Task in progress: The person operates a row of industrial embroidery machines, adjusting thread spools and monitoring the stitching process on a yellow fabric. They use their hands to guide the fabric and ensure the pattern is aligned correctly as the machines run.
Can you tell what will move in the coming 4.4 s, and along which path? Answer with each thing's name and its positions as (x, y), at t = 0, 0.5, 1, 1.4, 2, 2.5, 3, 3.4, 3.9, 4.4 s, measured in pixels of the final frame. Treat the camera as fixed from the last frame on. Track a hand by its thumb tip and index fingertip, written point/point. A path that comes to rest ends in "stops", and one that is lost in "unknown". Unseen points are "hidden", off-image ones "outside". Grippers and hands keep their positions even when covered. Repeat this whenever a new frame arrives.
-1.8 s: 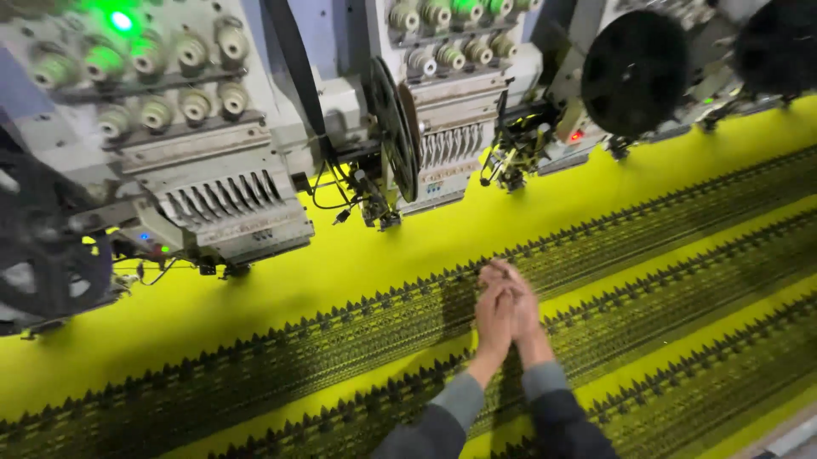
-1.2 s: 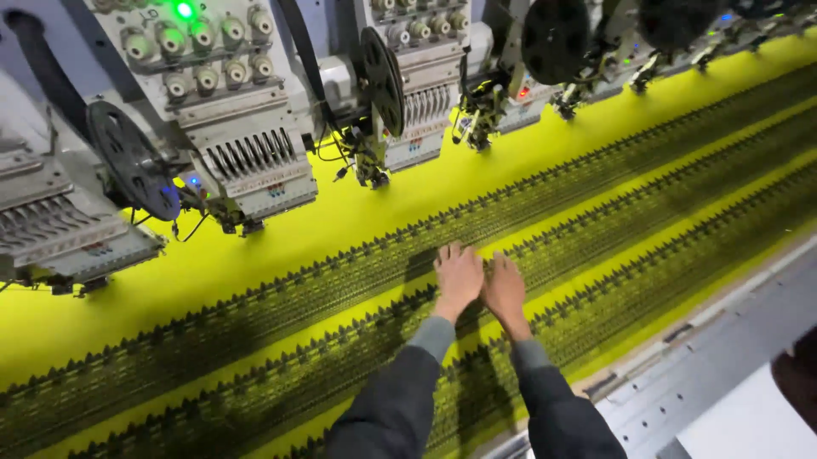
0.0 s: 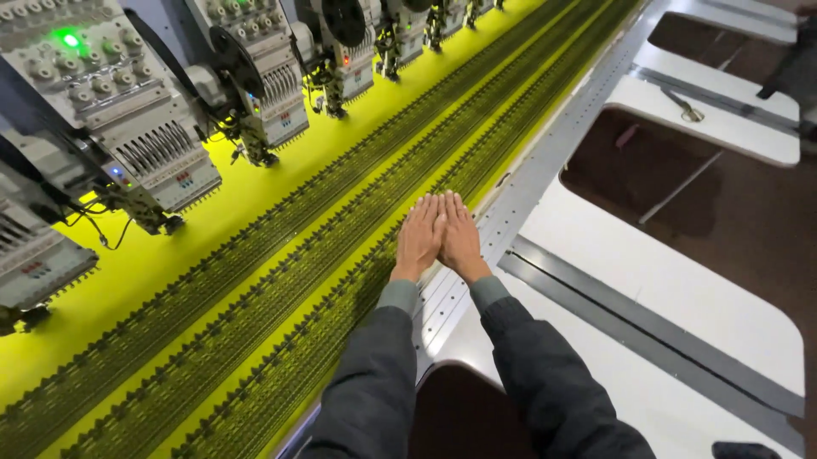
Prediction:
left hand: (447, 217)/(439, 197) (488, 226)/(475, 204) (563, 238)/(549, 215) (685, 275)/(666, 247) outside/(799, 287) outside outside (805, 184)/(782, 169) (711, 142)/(689, 133) (629, 112)/(608, 106)
right hand: (428, 239)/(436, 198) (459, 250)/(469, 205) (524, 254)/(532, 213) (640, 284)/(653, 245) (771, 333)/(792, 285) outside outside (781, 209)/(778, 172) (696, 165)/(686, 133) (619, 136)/(608, 107)

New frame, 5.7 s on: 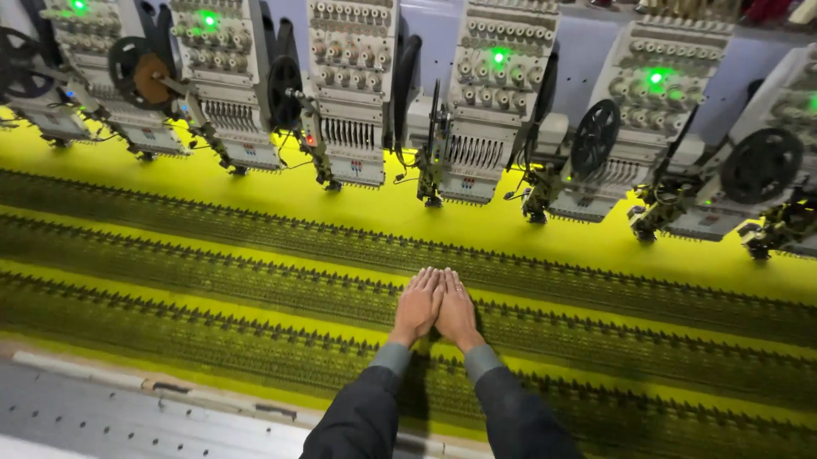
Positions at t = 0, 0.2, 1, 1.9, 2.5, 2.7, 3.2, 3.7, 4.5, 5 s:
left hand: (443, 290)/(439, 272) (443, 269)/(439, 255) (440, 258)/(438, 247) (401, 240)/(398, 235) (428, 247)/(430, 253) (441, 265)/(444, 269) (493, 262)/(491, 257) (482, 255)/(479, 249) (309, 270)/(317, 268) (317, 249)/(316, 245)
right hand: (435, 313)/(441, 275) (433, 292)/(440, 258) (428, 277)/(437, 250) (436, 278)/(435, 252) (435, 280)/(435, 253) (438, 277)/(447, 252) (503, 288)/(510, 266) (504, 297)/(507, 272) (319, 252)/(331, 241) (308, 262)/(318, 244)

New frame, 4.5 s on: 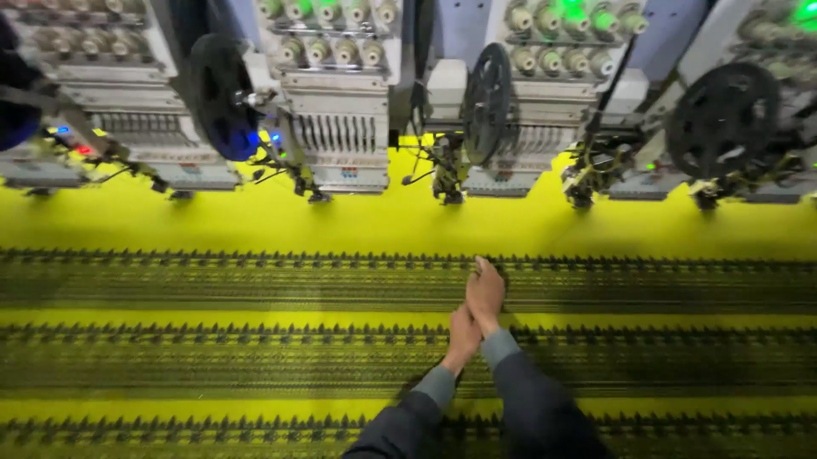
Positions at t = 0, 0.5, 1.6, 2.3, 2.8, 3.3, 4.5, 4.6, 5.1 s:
left hand: (485, 300)/(486, 296) (436, 271)/(430, 266) (503, 288)/(512, 286) (534, 247)/(532, 251) (557, 262)/(561, 266) (530, 319)/(543, 320) outside outside outside
right hand: (475, 277)/(477, 261) (449, 290)/(449, 266) (507, 281)/(510, 258) (553, 276)/(559, 258) (560, 281)/(566, 255) (542, 299)/(546, 268) outside outside outside

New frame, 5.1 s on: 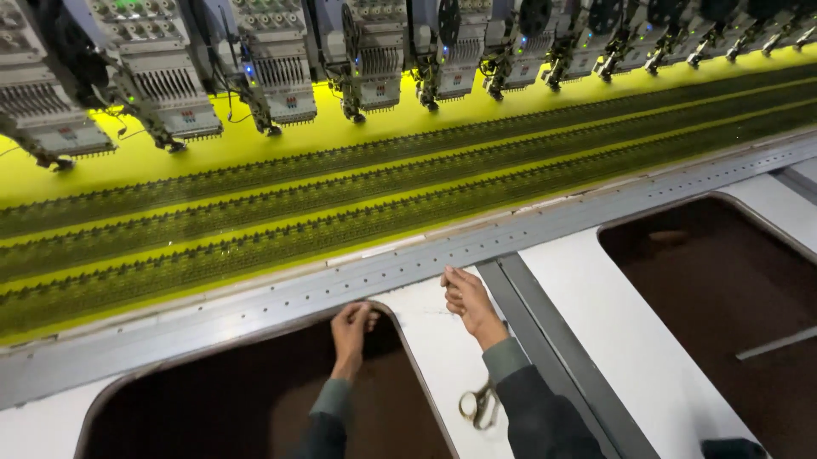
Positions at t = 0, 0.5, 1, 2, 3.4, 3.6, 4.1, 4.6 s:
left hand: (371, 306)/(374, 305) (396, 438)/(403, 418) (526, 357)/(529, 314) (656, 309)/(665, 274) (647, 182)/(643, 160) (630, 172)/(632, 145) (601, 149)/(599, 125) (560, 142)/(560, 122)
right hand: (447, 265)/(442, 281) (451, 310)/(458, 322) (533, 343)/(533, 302) (680, 302)/(676, 266) (648, 192)/(649, 156) (636, 176)/(636, 143) (607, 154)/(601, 124) (567, 146)/(564, 126)

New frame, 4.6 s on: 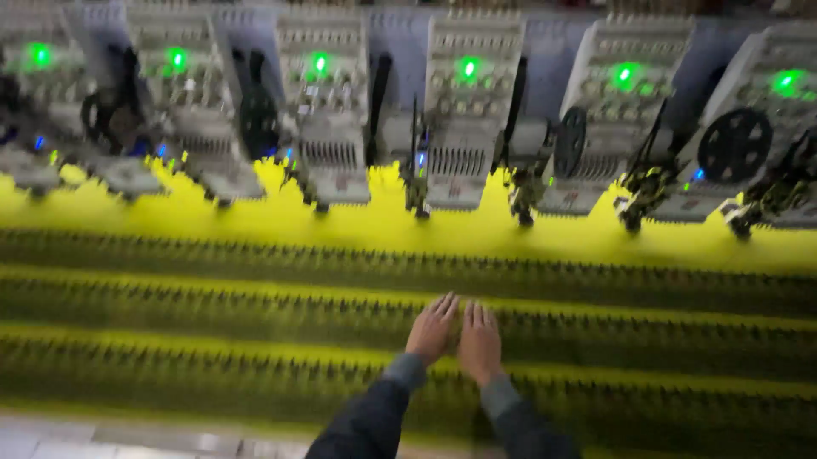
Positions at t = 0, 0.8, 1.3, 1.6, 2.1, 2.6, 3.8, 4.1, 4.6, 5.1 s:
thin dark thread scraps: hidden hidden hidden hidden hidden hidden hidden (524, 300) (511, 290) (540, 308)
left hand: (447, 330)/(458, 299) (442, 291)/(439, 266) (403, 265)/(405, 247) (392, 261)/(388, 259) (449, 277)/(450, 280) (483, 279)/(478, 271) (515, 307)/(523, 309) (516, 291)/(525, 295) (496, 286)/(500, 283) (515, 279)/(512, 280)
right hand: (460, 338)/(467, 305) (434, 306)/(440, 272) (439, 295)/(439, 269) (437, 303)/(437, 276) (450, 302)/(456, 279) (506, 309)/(511, 290) (514, 295)/(515, 276) (524, 302)/(529, 295) (525, 292)/(521, 307) (539, 303)/(536, 312)

